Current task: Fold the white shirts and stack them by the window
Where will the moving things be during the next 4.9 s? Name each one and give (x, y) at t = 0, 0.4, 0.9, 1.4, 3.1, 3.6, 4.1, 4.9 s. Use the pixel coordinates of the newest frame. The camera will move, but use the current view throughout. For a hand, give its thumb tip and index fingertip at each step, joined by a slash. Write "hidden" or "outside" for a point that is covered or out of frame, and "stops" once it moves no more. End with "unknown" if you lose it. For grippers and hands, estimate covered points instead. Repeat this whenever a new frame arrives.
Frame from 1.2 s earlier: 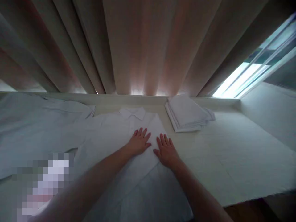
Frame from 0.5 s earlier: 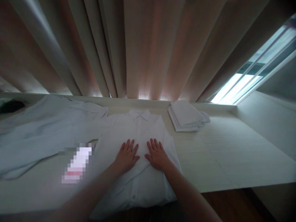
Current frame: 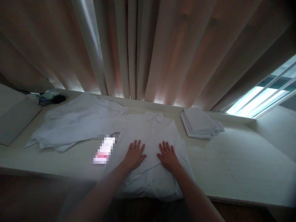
white collared long-sleeve shirt: (150, 153) (147, 159) (145, 152) (148, 149) (153, 156) (153, 157) (150, 156) (150, 142)
left hand: (145, 156)/(145, 145) (140, 168)/(139, 154) (86, 142)/(85, 139) unknown
right hand: (158, 155)/(160, 145) (150, 162)/(151, 151) (152, 157)/(153, 148) (154, 161)/(152, 155) unknown

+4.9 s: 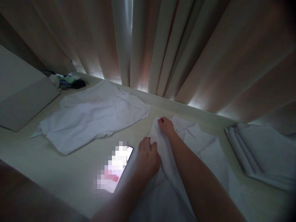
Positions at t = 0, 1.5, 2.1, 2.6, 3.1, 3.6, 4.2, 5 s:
white collared long-sleeve shirt: (185, 173) (182, 175) (180, 195) (189, 204) (189, 211) (190, 216) (190, 221) outside
left hand: (156, 155)/(157, 145) (162, 158)/(157, 143) (164, 178)/(161, 159) (169, 204)/(167, 178) (171, 212)/(166, 182) outside/(165, 190) outside/(164, 215) outside/(171, 213)
right hand: (159, 120)/(160, 120) (154, 128)/(156, 119) (182, 175)/(181, 158) outside/(217, 198) outside/(222, 214) outside outside outside

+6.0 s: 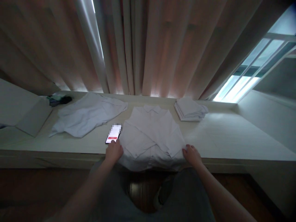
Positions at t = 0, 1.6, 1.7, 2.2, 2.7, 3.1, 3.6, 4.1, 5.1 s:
white collared long-sleeve shirt: (152, 137) (152, 137) (153, 136) (152, 122) (152, 123) (152, 123) (151, 123) (152, 119) (152, 119)
left hand: (121, 146)/(119, 143) (122, 140)/(123, 137) (123, 139)/(123, 138) (125, 117)/(125, 117) (131, 117)/(130, 117) (135, 112)/(132, 113) (132, 111)/(131, 111) (133, 103)/(132, 103) unknown
right hand: (185, 150)/(187, 148) (185, 145)/(181, 142) (183, 144)/(181, 142) (182, 124)/(179, 124) (174, 118)/(174, 121) (172, 116)/(171, 115) (172, 114)/(171, 116) (172, 106)/(172, 108) (154, 122)/(155, 117)

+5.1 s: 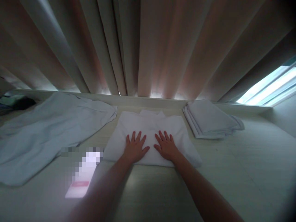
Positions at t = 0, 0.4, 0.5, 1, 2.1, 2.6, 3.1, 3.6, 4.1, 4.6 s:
white collared long-sleeve shirt: (152, 139) (152, 139) (152, 140) (150, 139) (156, 154) (154, 152) (155, 159) (152, 162) (153, 161) (154, 168)
right hand: (155, 146)/(156, 136) (149, 136)/(149, 127) (147, 132)/(148, 124) (152, 142)/(153, 132) (184, 171)/(185, 157) (184, 172)/(187, 158) unknown

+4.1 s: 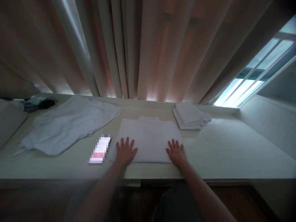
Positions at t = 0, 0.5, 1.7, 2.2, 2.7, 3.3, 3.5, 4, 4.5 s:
white collared long-sleeve shirt: (148, 141) (149, 144) (144, 145) (130, 145) (127, 143) (128, 144) (128, 144) (134, 145) (135, 146)
left hand: (136, 150)/(133, 141) (136, 155)/(134, 146) (136, 157)/(137, 151) (113, 148)/(120, 147) unknown
right hand: (168, 150)/(169, 143) (183, 155)/(187, 152) (174, 147)/(175, 145) unknown

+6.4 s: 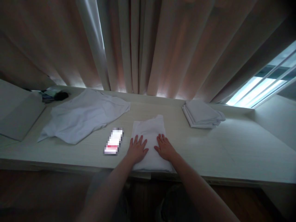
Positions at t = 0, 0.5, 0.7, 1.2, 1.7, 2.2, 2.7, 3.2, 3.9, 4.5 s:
white collared long-sleeve shirt: (150, 144) (151, 145) (151, 145) (151, 145) (151, 144) (151, 144) (151, 142) (150, 142) (152, 149) (152, 150)
right hand: (155, 146)/(157, 137) (152, 134)/(155, 126) (152, 132)/(156, 125) (154, 131)/(156, 124) (155, 132)/(158, 124) (155, 134)/(158, 126) (156, 159)/(156, 146) (154, 166)/(153, 152) (161, 171)/(157, 159) (174, 161)/(164, 154)

